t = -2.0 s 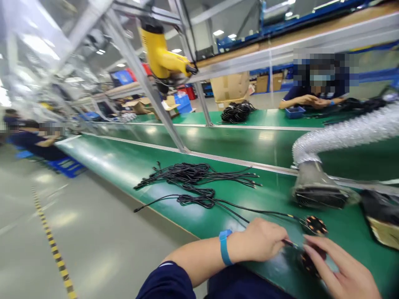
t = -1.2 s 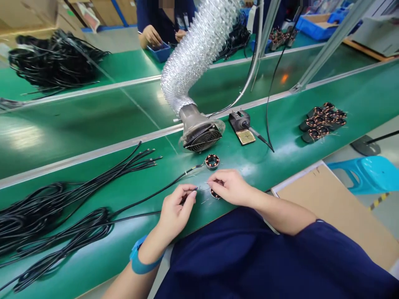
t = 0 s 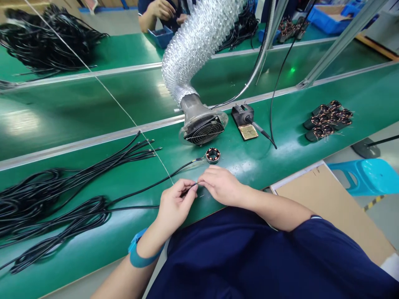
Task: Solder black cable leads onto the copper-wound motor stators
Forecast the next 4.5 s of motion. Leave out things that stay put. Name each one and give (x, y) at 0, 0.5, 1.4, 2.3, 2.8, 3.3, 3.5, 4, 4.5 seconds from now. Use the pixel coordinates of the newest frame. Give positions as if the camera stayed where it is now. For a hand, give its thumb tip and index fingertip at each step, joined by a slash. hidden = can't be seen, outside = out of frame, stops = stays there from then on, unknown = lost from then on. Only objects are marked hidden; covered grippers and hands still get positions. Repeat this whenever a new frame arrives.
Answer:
soldering iron: (262, 131) (262, 131) (262, 131) (236, 161) (218, 183) (220, 181) (241, 175) (245, 174) (240, 169)
coiled black cable: (75, 216) (86, 209) (89, 205) (99, 200) stops
left hand: (196, 187)/(196, 188) (191, 187)/(194, 185) (193, 175)/(195, 175) (202, 178)/(200, 179) (202, 186)/(202, 187) (201, 183)/(199, 185) (199, 179)/(197, 181) stops
right hand: (199, 183)/(198, 186) (201, 185)/(199, 186) (209, 174)/(207, 170) unknown

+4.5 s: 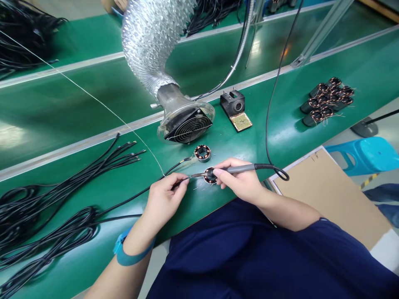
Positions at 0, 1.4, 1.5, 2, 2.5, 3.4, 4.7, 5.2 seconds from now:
soldering iron: (229, 170) (235, 170) (236, 175) (222, 186) (206, 180) (209, 176) (208, 178) (231, 209)
left hand: (188, 180)/(189, 181) (188, 181)/(189, 181) (188, 181)/(189, 182) (189, 183)/(189, 184) (190, 187)/(191, 188) (192, 189)/(193, 184) (189, 187)/(192, 185) (188, 187)/(193, 185)
right hand: (214, 171)/(214, 172) (222, 171)/(221, 168) (223, 174)/(221, 170) (212, 191)/(205, 173) (199, 190)/(189, 183) (201, 184)/(194, 180) (200, 187)/(196, 182) (216, 209)/(208, 192)

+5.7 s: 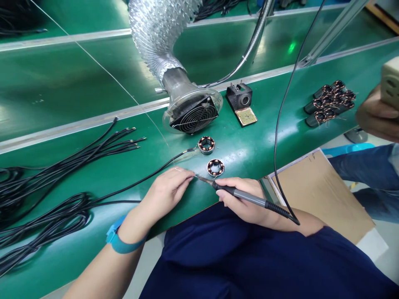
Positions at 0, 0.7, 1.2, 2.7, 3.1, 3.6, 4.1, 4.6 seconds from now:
soldering iron: (238, 194) (240, 193) (242, 191) (212, 175) (225, 175) (223, 170) (251, 197) (244, 195)
coiled black cable: (59, 211) (59, 211) (58, 211) (58, 212) (63, 210) (68, 209) stops
right hand: (220, 192)/(215, 183) (221, 192)/(217, 183) (223, 189)/(218, 180) (206, 182)/(196, 179) (217, 182)/(211, 175) (210, 180)/(207, 167) (236, 205)/(224, 180) (230, 193)/(219, 184)

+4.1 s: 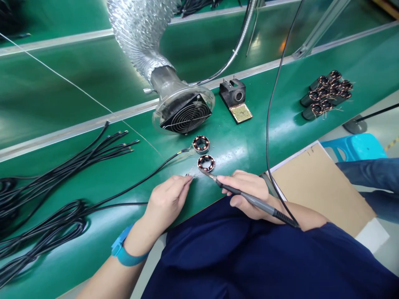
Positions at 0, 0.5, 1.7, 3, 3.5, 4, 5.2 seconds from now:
soldering iron: (246, 196) (241, 193) (240, 191) (274, 134) (252, 102) (254, 108) (254, 108)
coiled black cable: (56, 218) (57, 218) (58, 216) (65, 212) (54, 216) (54, 216) (38, 220)
right hand: (231, 205)/(218, 180) (226, 193)/(214, 184) (223, 191)/(213, 183) (261, 129)/(253, 122) (236, 100)/(234, 107) (204, 178)/(198, 152) (198, 173)/(198, 174)

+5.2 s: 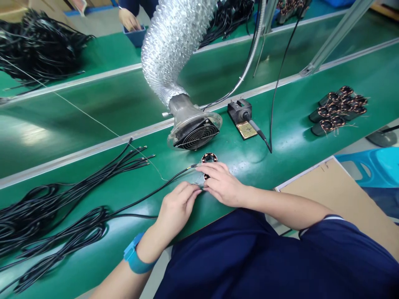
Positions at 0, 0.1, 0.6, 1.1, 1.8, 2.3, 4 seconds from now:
copper-wound motor stator: (209, 159) (209, 159) (209, 159) (209, 159) (209, 159) (209, 159) (201, 167)
coiled black cable: (75, 225) (74, 224) (38, 248) (3, 273) (52, 239) (58, 235) outside
left hand: (198, 191)/(201, 191) (198, 192)/(200, 190) (195, 191)/(199, 192) (201, 189)/(197, 189) (205, 189)/(197, 194) (203, 189)/(197, 196) (198, 209)/(188, 184)
right hand: (205, 188)/(205, 189) (205, 189)/(205, 189) (203, 182)/(201, 186) (204, 185)/(200, 189) (200, 182)/(199, 185) (201, 182)/(200, 185) (205, 194)/(188, 188)

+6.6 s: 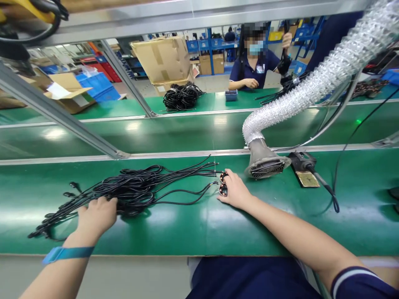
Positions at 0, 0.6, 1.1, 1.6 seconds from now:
coiled black cable: hidden (110, 221) (100, 228) (116, 211)
coiled black cable: hidden (104, 226) (100, 234) (117, 216)
bundle of black cables: (132, 184) (130, 186) (123, 188) (123, 188)
right hand: (219, 199)/(222, 181) (203, 192)/(212, 180) (210, 185)/(211, 179) (208, 177)/(209, 169)

